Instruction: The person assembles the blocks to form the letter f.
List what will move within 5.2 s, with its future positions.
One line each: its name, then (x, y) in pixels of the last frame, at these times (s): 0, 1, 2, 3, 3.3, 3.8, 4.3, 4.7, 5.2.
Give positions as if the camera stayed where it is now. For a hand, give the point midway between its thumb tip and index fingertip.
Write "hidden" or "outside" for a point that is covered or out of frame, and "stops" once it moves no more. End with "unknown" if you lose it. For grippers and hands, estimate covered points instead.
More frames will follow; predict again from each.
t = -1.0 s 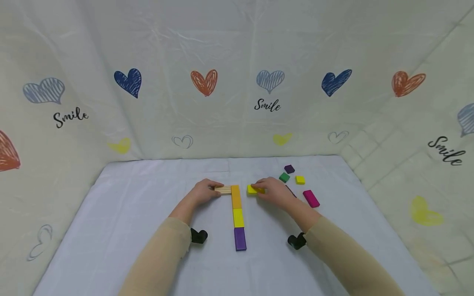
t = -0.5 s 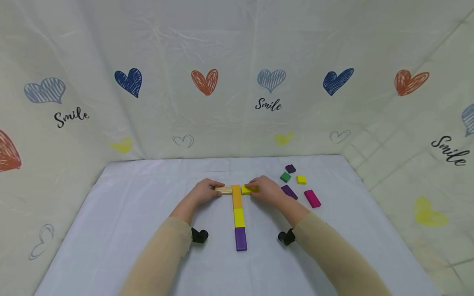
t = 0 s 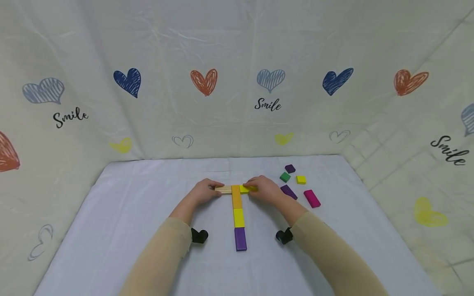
long magenta block: (312, 198) (312, 198) (312, 198) (312, 198) (313, 198) (311, 190) (290, 181) (266, 175) (241, 173)
right hand: (252, 190) (273, 182) (317, 193) (316, 194) (319, 192) (318, 182) (298, 174) (273, 169) (246, 167)

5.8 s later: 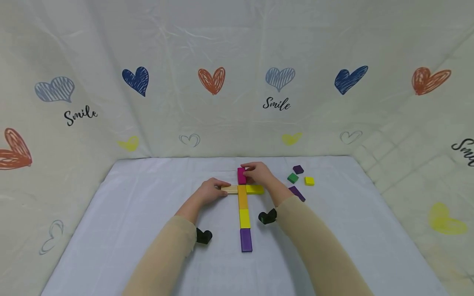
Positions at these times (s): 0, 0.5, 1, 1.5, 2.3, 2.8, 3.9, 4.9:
right hand: (248, 171) (247, 174) (247, 176) (247, 174) (264, 174) (293, 182) (299, 192) (302, 182)

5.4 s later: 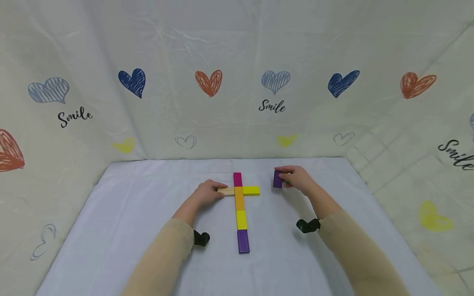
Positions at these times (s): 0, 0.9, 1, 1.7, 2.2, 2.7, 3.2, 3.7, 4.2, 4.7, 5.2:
long purple block: (278, 178) (247, 164) (245, 164) (241, 165) stops
right hand: (284, 173) (255, 157) (253, 156) (247, 161) (248, 163) (247, 163) (248, 161) (255, 162) (279, 172) (297, 178) (295, 179)

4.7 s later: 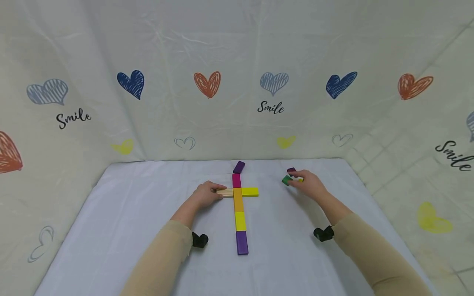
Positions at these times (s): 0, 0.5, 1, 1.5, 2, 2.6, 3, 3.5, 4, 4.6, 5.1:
small green square block: (287, 180) (287, 180) (286, 177) (277, 171) (260, 166) (256, 168) (257, 168) (256, 168) (253, 165) (249, 162) (248, 161)
right hand: (296, 179) (294, 180) (293, 177) (284, 173) (265, 168) (261, 168) (263, 167) (262, 168) (259, 165) (255, 162) (254, 162)

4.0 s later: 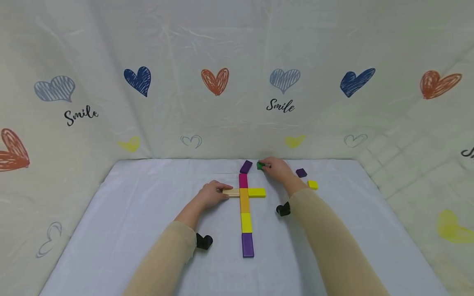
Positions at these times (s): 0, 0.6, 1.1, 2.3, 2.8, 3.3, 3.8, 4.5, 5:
small purple square block: (301, 173) (301, 173) (301, 173) (301, 173) (301, 173) (301, 173) (300, 172) (292, 167) (278, 166)
right hand: (267, 165) (263, 162) (262, 161) (279, 164) (305, 169) (308, 172) (308, 172) (300, 168) (285, 166)

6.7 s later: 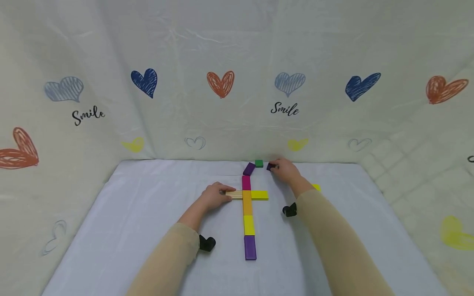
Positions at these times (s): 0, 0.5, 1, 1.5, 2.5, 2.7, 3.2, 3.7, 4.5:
right hand: (277, 167) (275, 166) (274, 166) (274, 166) (280, 167) (286, 169) (310, 179) (322, 187) (322, 187)

